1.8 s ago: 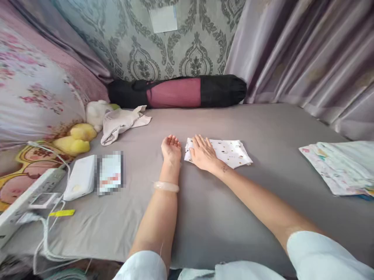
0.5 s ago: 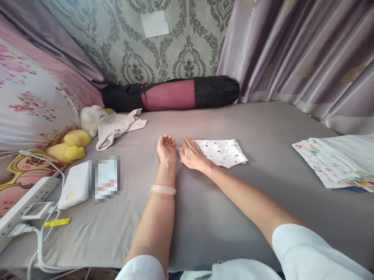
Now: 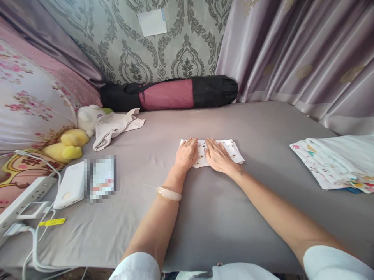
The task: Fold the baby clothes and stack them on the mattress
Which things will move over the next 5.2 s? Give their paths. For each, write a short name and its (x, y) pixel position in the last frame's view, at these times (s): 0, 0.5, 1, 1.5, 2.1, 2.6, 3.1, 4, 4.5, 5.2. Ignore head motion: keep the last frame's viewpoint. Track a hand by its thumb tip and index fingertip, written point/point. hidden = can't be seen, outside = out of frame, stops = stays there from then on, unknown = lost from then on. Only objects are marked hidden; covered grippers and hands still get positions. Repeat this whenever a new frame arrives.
white patterned baby garment: (210, 152) (210, 152) (210, 152) (210, 152) (210, 152) (212, 154) (212, 155) (241, 154) (341, 149) outside
left hand: (197, 147)/(202, 144) (199, 148)/(203, 143) (204, 149)/(206, 145) (208, 152)/(207, 145) (199, 148)/(196, 142) (182, 144)/(176, 142) (186, 148)/(183, 151) (209, 140)/(203, 143) (280, 135)/(275, 138) outside/(364, 150)
right hand: (207, 149)/(206, 140) (207, 150)/(205, 141) (207, 151)/(205, 142) (211, 150)/(211, 142) (216, 147)/(219, 141) (234, 139)/(231, 139) (232, 146)/(234, 150) (258, 148)/(259, 149) (340, 139)/(341, 139) outside

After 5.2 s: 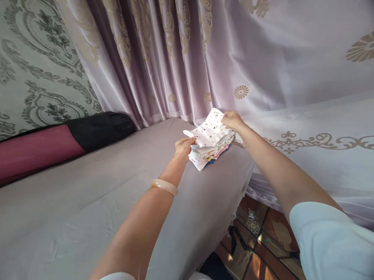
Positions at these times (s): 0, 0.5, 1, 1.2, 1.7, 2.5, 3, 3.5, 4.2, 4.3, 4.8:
left hand: (197, 135)/(195, 140) (199, 140)/(199, 143) (195, 139)/(192, 140) (205, 141)/(200, 136) (207, 144)/(201, 140) unknown
right hand: (221, 120)/(220, 119) (225, 123)/(221, 123) (222, 122)/(221, 123) (216, 121)/(214, 125) (213, 127)/(212, 129) (200, 132)/(204, 130) unknown

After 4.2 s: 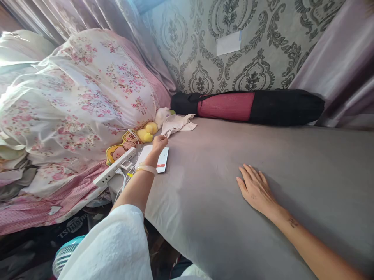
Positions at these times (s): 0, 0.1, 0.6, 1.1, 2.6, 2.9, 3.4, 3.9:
pale pink long-sleeved baby shirt: (176, 124) (176, 124) (176, 124) (178, 123) (240, 148) (244, 149) (246, 150) (257, 167)
left hand: (168, 140)/(168, 140) (165, 139)/(164, 137) (162, 138)/(159, 135) (168, 127)/(166, 128) (274, 164)/(266, 160) (251, 171)/(259, 158) (237, 146)/(235, 146) (228, 145)/(225, 146)
right hand: (240, 178)/(238, 169) (240, 178)/(238, 168) (240, 179)/(237, 168) (241, 177)/(239, 168) (264, 163)/(268, 158) (274, 159)/(270, 160) (283, 156)/(279, 155) (294, 171)/(277, 169)

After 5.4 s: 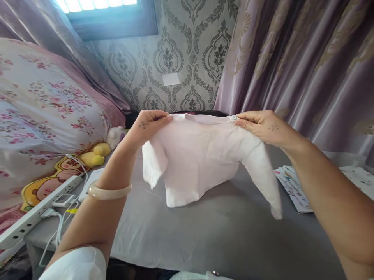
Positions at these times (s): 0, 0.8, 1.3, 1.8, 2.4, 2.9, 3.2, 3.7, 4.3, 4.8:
pale pink long-sleeved baby shirt: (202, 156) (202, 141) (202, 133) (205, 169) (208, 142) (202, 149) (202, 137) (202, 131) (202, 163) (199, 191)
left hand: (173, 118)/(172, 121) (167, 105)/(167, 107) (171, 108)/(171, 109) (178, 119)/(174, 120) (180, 122)/(176, 124) (179, 116)/(176, 119) (174, 109)/(172, 111) (163, 103)/(166, 103) (136, 108)/(138, 106) (173, 150)/(174, 151)
right hand: (233, 122)/(230, 124) (239, 111)/(240, 116) (231, 111)/(234, 115) (237, 121)/(238, 125) (239, 125)/(238, 129) (236, 117)/(236, 122) (234, 109)/(235, 115) (240, 106)/(239, 104) (264, 107)/(257, 104) (220, 152)/(219, 152)

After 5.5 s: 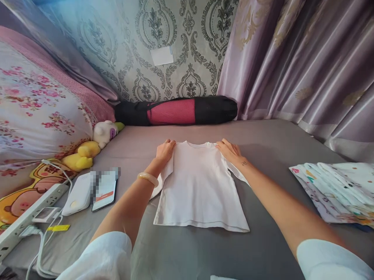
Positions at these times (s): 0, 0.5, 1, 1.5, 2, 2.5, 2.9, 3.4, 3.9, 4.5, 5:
pale pink long-sleeved baby shirt: (199, 184) (198, 179) (198, 178) (197, 176) (200, 175) (199, 175) (198, 175) (196, 175) (200, 175) stops
left hand: (174, 144)/(175, 145) (176, 143)/(177, 145) (182, 141)/(181, 142) (176, 144)/(172, 148) (166, 159)/(159, 163) (153, 170)/(149, 171) (139, 149)/(143, 147) (154, 147)/(156, 145) (185, 155)/(183, 149) stops
right hand: (217, 146)/(216, 147) (214, 144)/(214, 144) (209, 142)/(209, 141) (216, 143)/(217, 143) (237, 162)/(240, 164) (239, 161)/(239, 162) (241, 160)/(242, 159) (240, 156)/(243, 158) (253, 151)/(252, 152) (257, 153)/(260, 155) (257, 151)/(254, 151)

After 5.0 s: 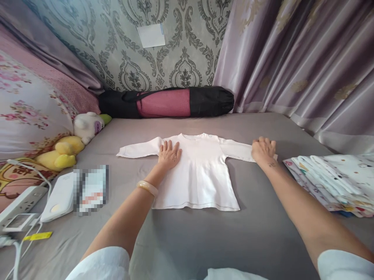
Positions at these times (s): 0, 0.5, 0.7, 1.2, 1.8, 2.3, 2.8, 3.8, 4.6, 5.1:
left hand: (181, 150)/(178, 143) (178, 152)/(176, 144) (177, 153)/(175, 144) (165, 163)/(160, 157) (164, 191)/(154, 201) (161, 192)/(147, 201) (164, 164)/(161, 174) (220, 185)/(220, 177) (234, 198)/(222, 173) (226, 194)/(208, 172)
right hand: (253, 144)/(250, 145) (204, 147)/(205, 139) (206, 147)/(206, 140) (228, 157)/(226, 159) (227, 193)/(241, 202) (232, 194)/(245, 201) (196, 175)/(195, 170) (232, 158)/(225, 156) (220, 156)/(215, 155) (201, 146)/(204, 139)

